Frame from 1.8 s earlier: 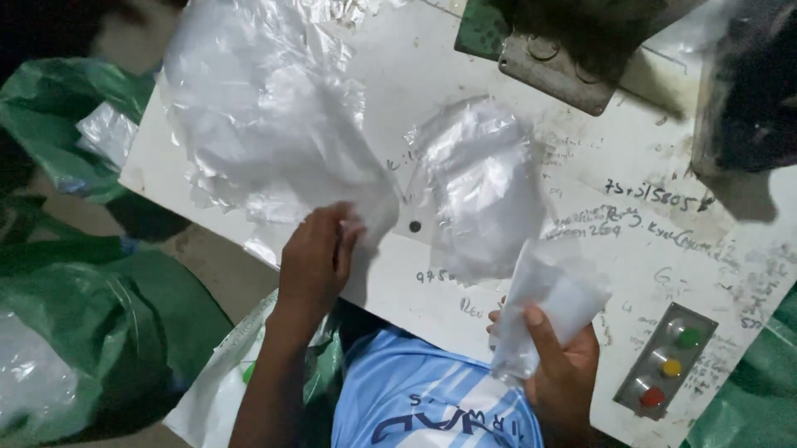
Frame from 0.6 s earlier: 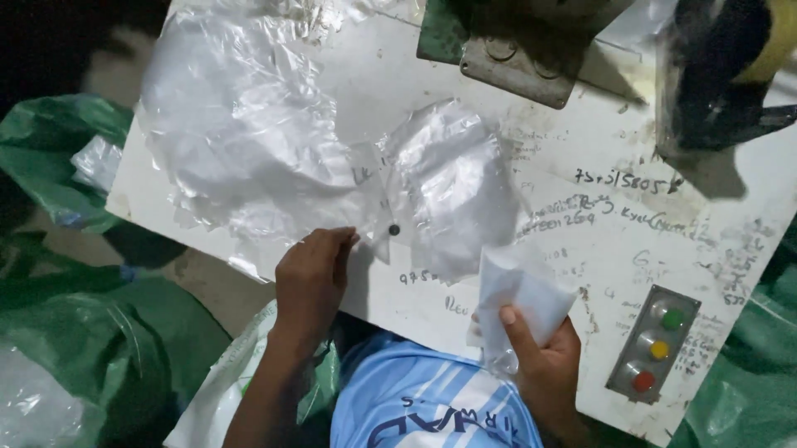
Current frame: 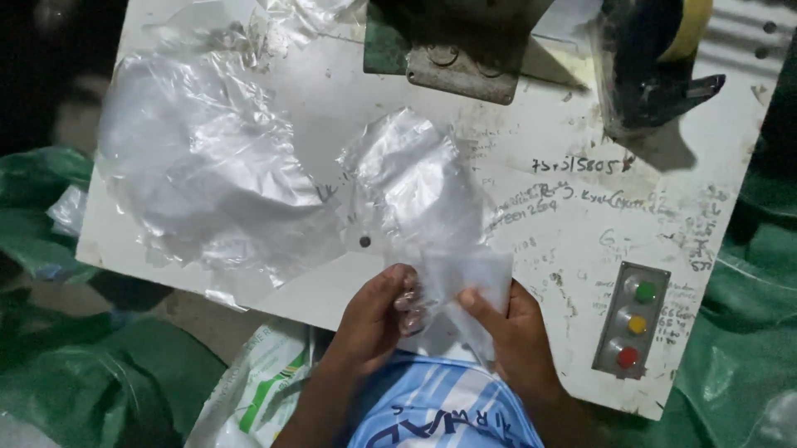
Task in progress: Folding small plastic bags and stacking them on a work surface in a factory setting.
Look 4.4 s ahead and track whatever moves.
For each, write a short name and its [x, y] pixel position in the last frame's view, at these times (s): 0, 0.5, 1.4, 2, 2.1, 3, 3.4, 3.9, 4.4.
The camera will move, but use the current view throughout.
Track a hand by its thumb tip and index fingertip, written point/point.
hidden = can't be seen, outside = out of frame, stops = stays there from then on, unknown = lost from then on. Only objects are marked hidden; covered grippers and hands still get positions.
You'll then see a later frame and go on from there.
bundle of small plastic bags: [471, 289] [466, 306] [509, 296] [498, 335] [492, 334] [510, 279] [503, 262] [514, 259] [539, 302]
single clear plastic bag: [417, 274] [424, 256] [510, 270] [500, 327] [494, 329] [510, 279] [503, 262] [514, 259] [539, 302]
left hand: [405, 271]/[413, 287] [482, 288]/[469, 287] [516, 297]/[534, 265] [512, 309]/[514, 284] [511, 301]/[506, 286] [521, 304]/[524, 302] [531, 298]/[530, 303] [549, 296]/[549, 297] [552, 290]/[540, 283]
right hand: [466, 293]/[472, 274] [473, 311]/[478, 274] [537, 297]/[544, 288] [517, 328]/[538, 290] [519, 322]/[524, 300] [719, 131]/[734, 127] [749, 74]/[719, 106] [665, 235]/[642, 252] [569, 295]/[559, 268]

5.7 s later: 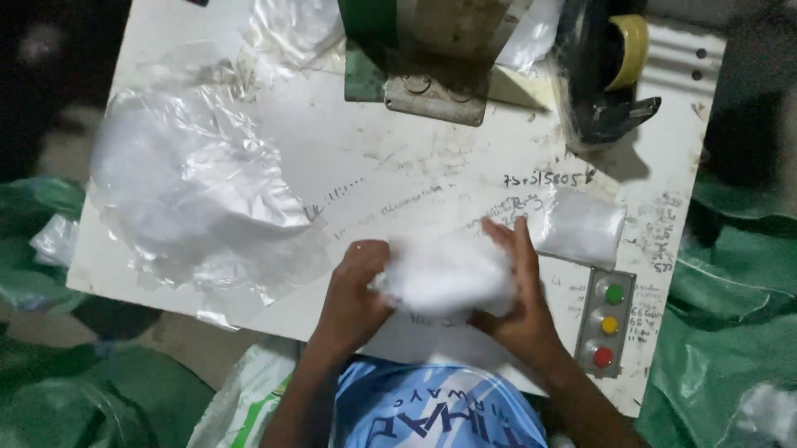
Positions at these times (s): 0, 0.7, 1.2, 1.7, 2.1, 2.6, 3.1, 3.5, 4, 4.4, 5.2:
bundle of small plastic bags: [446, 271] [430, 325] [463, 309] [460, 317] [466, 312] [458, 296] [464, 342] [466, 304] [450, 303] [435, 303] [442, 293]
single clear plastic bag: hidden hidden hidden [266, 228] [296, 228] [407, 285] [421, 283] [458, 280] [452, 278] [437, 288] [443, 285]
left hand: [410, 292]/[406, 271] [421, 328]/[394, 303] [315, 267]/[307, 271] [298, 242]/[284, 243] [308, 248]/[305, 244] [392, 272]/[396, 291] [446, 297]/[438, 289] [477, 310]/[473, 302] [447, 276]/[443, 254] [430, 284]/[429, 274] [422, 275]/[425, 258]
right hand: [456, 324]/[518, 230] [452, 348]/[449, 329] [439, 320]/[443, 309] [449, 316]/[461, 293] [456, 312]/[473, 282] [451, 302]/[452, 287] [453, 296]/[458, 268] [490, 290]/[475, 280] [471, 273]/[464, 252] [440, 348]/[439, 308] [428, 363]/[418, 323]

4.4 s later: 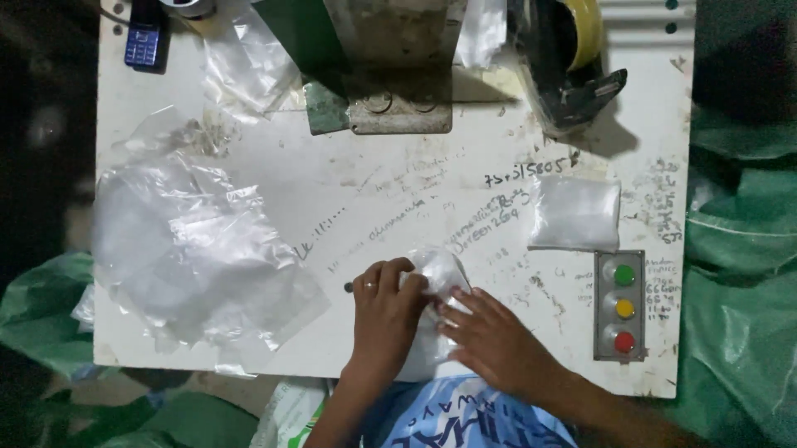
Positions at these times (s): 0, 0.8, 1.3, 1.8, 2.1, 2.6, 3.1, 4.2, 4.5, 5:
bundle of small plastic bags: [574, 214] [574, 214] [574, 214] [574, 214] [574, 214] [574, 214] [574, 214] [586, 224] [758, 173] hidden
bundle of small plastic bags: [433, 311] [439, 299] [441, 337] [422, 296] [413, 286] [415, 283] [437, 273] [587, 207] [775, 163] hidden
single clear plastic bag: [574, 214] [574, 214] [574, 214] [574, 214] [574, 214] [574, 214] [574, 214] [586, 224] [758, 173] hidden
single clear plastic bag: [433, 296] [439, 291] [441, 337] [422, 296] [413, 286] [415, 283] [437, 273] [587, 207] [775, 163] hidden
left hand: [425, 293]/[421, 284] [416, 285]/[416, 268] [430, 311]/[418, 305] [401, 317]/[388, 325] [403, 310]/[394, 317] [411, 308]/[401, 316] [452, 307]/[449, 309] [442, 296]/[436, 287] [442, 294]/[437, 286] [447, 240]/[444, 232]
right hand: [448, 355]/[438, 316] [437, 372]/[420, 334] [453, 320]/[453, 306] [570, 152]/[577, 143] [615, 40]/[625, 80] [612, 114]/[609, 120] [488, 281]/[487, 300] [596, 198]/[624, 204] [760, 187]/outside [452, 223]/[442, 211]

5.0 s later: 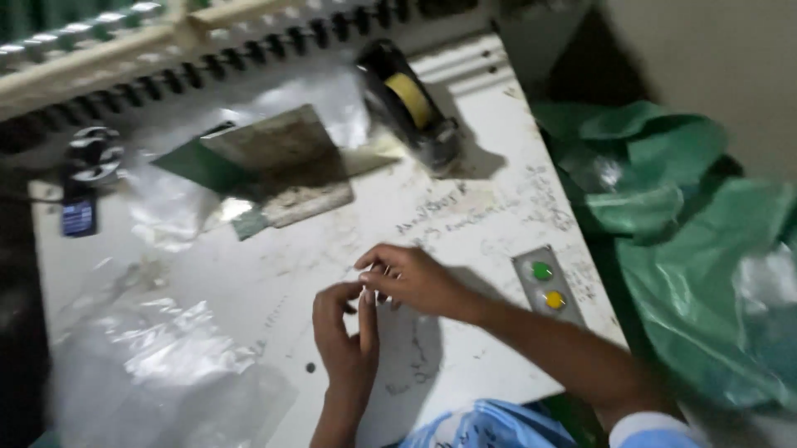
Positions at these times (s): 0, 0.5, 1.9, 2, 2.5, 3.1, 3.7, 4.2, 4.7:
bundle of small plastic bags: hidden hidden [434, 208] [439, 242] [420, 442] [400, 402] [422, 361] [395, 398] [391, 423]
bundle of small plastic bags: hidden hidden [316, 331] [354, 337] [335, 307] stops
single clear plastic bag: hidden hidden hidden hidden hidden hidden [220, 396] [296, 392] [355, 403]
left hand: [367, 294]/[364, 288] [330, 264]/[332, 259] [274, 319]/[283, 309] [314, 315]/[304, 288] outside/[408, 433] [387, 413]/[394, 413] [232, 406]/[249, 420] [336, 402]/[330, 405] [357, 388]/[363, 400]
right hand: [369, 278]/[361, 270] [363, 281]/[351, 265] [441, 204]/[445, 189] [444, 225]/[445, 198] outside/[432, 429] [406, 414]/[415, 370] [418, 370]/[410, 337] [383, 398]/[381, 367] [416, 420]/[372, 394]

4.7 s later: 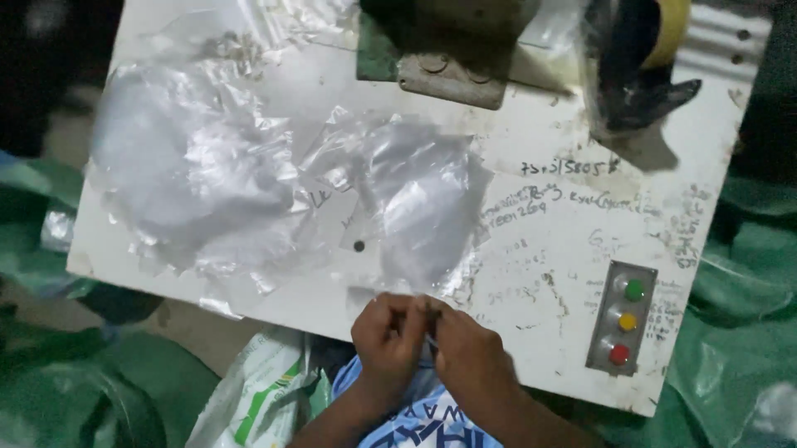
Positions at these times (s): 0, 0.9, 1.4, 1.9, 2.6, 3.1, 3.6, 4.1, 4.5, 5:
bundle of small plastic bags: [426, 342] [522, 283] [512, 287] [508, 284] [490, 334] [492, 336] [516, 248] [516, 249] [522, 256] [557, 301]
single clear plastic bag: [398, 305] [526, 265] [513, 264] [510, 274] [491, 329] [492, 336] [516, 248] [516, 249] [522, 256] [557, 301]
left hand: [415, 294]/[412, 308] [512, 311]/[527, 282] [513, 279]/[511, 266] [504, 260]/[511, 236] [498, 305]/[492, 287] [493, 297]/[487, 290] [537, 276]/[533, 278] [533, 276]/[528, 280] [554, 276]/[548, 283] [547, 280]/[528, 275]
right hand: [445, 352]/[416, 306] [557, 298]/[553, 297] [538, 280]/[535, 266] [480, 359]/[484, 313] [512, 331]/[515, 296] [513, 312]/[515, 294] [697, 55]/[687, 77] [667, 120]/[655, 147] [651, 231]/[627, 251] [563, 295]/[567, 266]

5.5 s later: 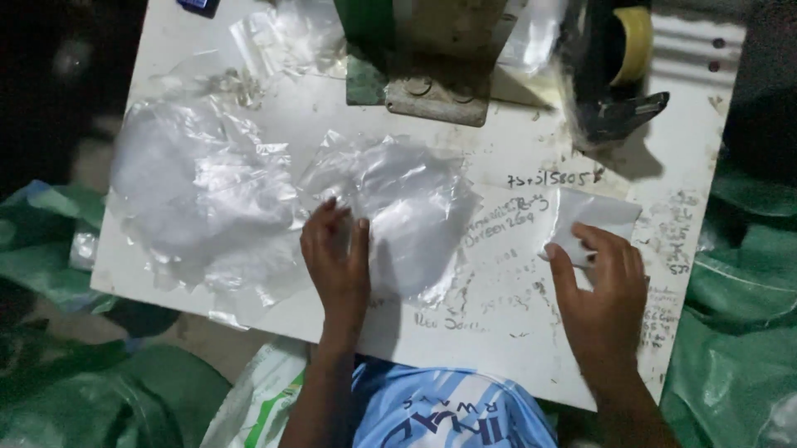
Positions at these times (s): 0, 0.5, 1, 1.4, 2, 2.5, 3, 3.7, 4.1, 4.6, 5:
bundle of small plastic bags: [398, 218] [423, 233] [441, 357] [443, 319] [488, 308] [430, 327] [431, 351] [449, 337] [437, 296] [427, 292] [435, 297]
single clear plastic bag: hidden hidden hidden hidden [287, 251] [376, 273] [403, 297] [435, 311] [436, 278] [430, 275] [436, 285]
left hand: [363, 224]/[348, 215] [420, 239]/[399, 214] [421, 338]/[413, 347] [433, 320]/[436, 312] [276, 258]/[288, 270] [397, 296]/[391, 302] [432, 297]/[428, 304] [497, 336]/[490, 317] [460, 315]/[461, 274] [448, 328]/[434, 278] [425, 274]/[418, 250]
right hand: [545, 249]/[568, 229] [441, 258]/[491, 174] [449, 401]/[459, 325] [439, 330]/[455, 302] [470, 313]/[482, 292] [431, 333]/[432, 291] [440, 345]/[434, 322] [471, 321]/[467, 327] [468, 293]/[475, 269] [453, 299]/[442, 259] [440, 343]/[438, 302]

